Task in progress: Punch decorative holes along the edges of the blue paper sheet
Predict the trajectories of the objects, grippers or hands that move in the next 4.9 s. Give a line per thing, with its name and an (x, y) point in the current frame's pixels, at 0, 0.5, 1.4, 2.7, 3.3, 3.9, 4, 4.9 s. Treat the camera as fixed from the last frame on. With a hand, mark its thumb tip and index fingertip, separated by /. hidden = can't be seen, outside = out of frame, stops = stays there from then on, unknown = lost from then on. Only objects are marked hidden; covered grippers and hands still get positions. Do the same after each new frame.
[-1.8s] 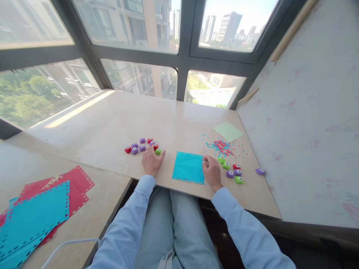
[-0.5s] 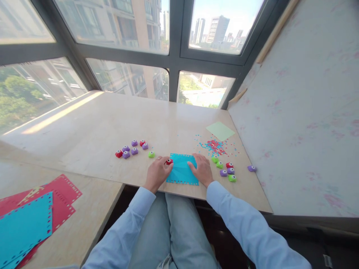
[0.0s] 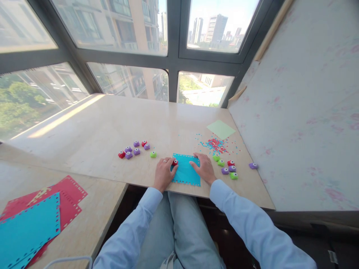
blue square paper sheet: (186, 170) (189, 176) (188, 175) (195, 177) stops
right hand: (191, 162)/(193, 155) (182, 163)/(185, 156) (186, 162)/(182, 156) (186, 163)/(183, 161) (184, 163)/(181, 159) (189, 166)/(185, 162) (190, 173)/(186, 167) (192, 178)/(186, 172)

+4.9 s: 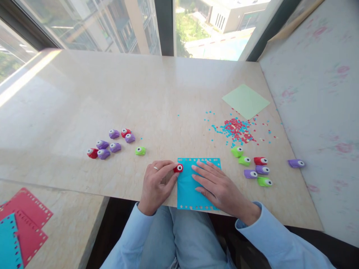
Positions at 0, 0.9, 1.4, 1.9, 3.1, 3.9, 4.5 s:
left hand: (178, 172)/(179, 166) (177, 171)/(179, 164) (178, 173)/(177, 163) (178, 173)/(179, 165) (183, 166)/(168, 170) (188, 174)/(171, 167) (188, 174)/(175, 162)
right hand: (198, 188)/(189, 178) (198, 187)/(189, 176) (201, 186)/(192, 174) (198, 185)/(191, 176) (222, 177)/(215, 174) (225, 174)/(217, 172) (211, 174)/(205, 169)

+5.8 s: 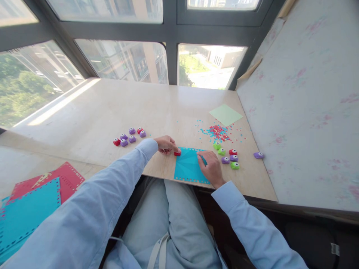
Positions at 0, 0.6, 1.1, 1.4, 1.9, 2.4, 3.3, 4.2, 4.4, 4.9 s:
red craft punch: (177, 153) (177, 153) (177, 153) (177, 152) (176, 152) (163, 148) (195, 153) (205, 152) (207, 152) (204, 152)
blue square paper sheet: (191, 164) (191, 164) (191, 164) (191, 164) (191, 164) (191, 164) (191, 164) (180, 160) stops
left hand: (181, 154)/(175, 150) (176, 154)/(176, 150) (177, 155)/(176, 150) (178, 154)/(176, 147) (176, 154)/(175, 143) (164, 151)/(164, 148) (196, 156)/(195, 152) (197, 163)/(199, 155) (198, 171)/(192, 158) (196, 168)/(191, 158)
right hand: (200, 156)/(195, 155) (200, 156)/(196, 154) (201, 155)/(197, 154) (201, 155)/(198, 154) (200, 156)/(196, 155) (198, 158)/(193, 155) (198, 159)/(198, 156) (201, 153)/(206, 148) (202, 152)/(206, 150) (203, 153)/(202, 148)

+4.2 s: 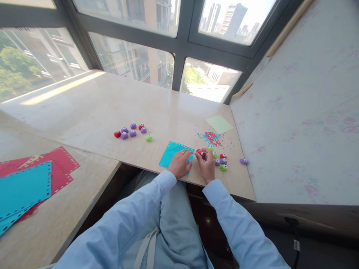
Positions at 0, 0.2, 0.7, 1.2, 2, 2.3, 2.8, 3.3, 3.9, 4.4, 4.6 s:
left hand: (192, 161)/(194, 155) (192, 169)/(188, 157) (190, 167)/(186, 157) (191, 168)/(187, 155) (189, 166)/(188, 157) (189, 161)/(186, 157) (186, 147)/(188, 146) stops

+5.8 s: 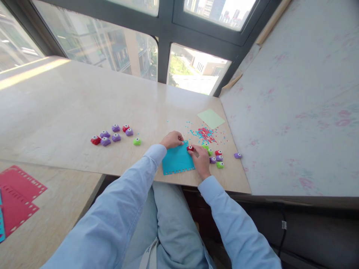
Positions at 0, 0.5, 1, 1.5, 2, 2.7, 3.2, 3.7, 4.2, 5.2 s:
left hand: (182, 144)/(183, 142) (183, 147)/(184, 145) (183, 144)/(184, 142) (183, 142)/(184, 141) (183, 144)/(184, 142) (183, 142)/(184, 143) (183, 141)/(184, 142) (183, 142)/(185, 140) (185, 138)/(186, 135) (183, 144)/(187, 140)

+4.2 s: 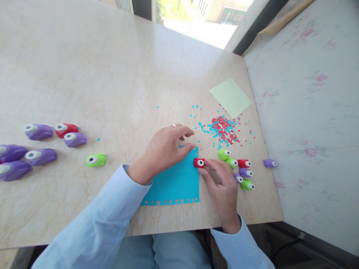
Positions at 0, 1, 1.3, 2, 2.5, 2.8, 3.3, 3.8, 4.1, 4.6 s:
red craft punch: (199, 163) (199, 163) (199, 164) (198, 166) (198, 162) (199, 159) (198, 159) (199, 158) (193, 162) (220, 157)
left hand: (193, 145)/(193, 137) (189, 155)/(195, 147) (179, 134)/(180, 129) (140, 166)/(148, 162) (142, 164)/(149, 162) (143, 165)/(150, 162) (146, 164)/(153, 160) (149, 168)/(156, 161) (161, 172)/(165, 160) (160, 170)/(164, 161)
right hand: (202, 168)/(202, 160) (203, 170)/(204, 161) (218, 172)/(215, 163) (198, 161)/(204, 159) (198, 160)/(206, 159) (201, 159)/(202, 155) (200, 159)/(202, 156) (200, 158)/(204, 158) (194, 164)/(193, 154) (214, 177)/(211, 170)

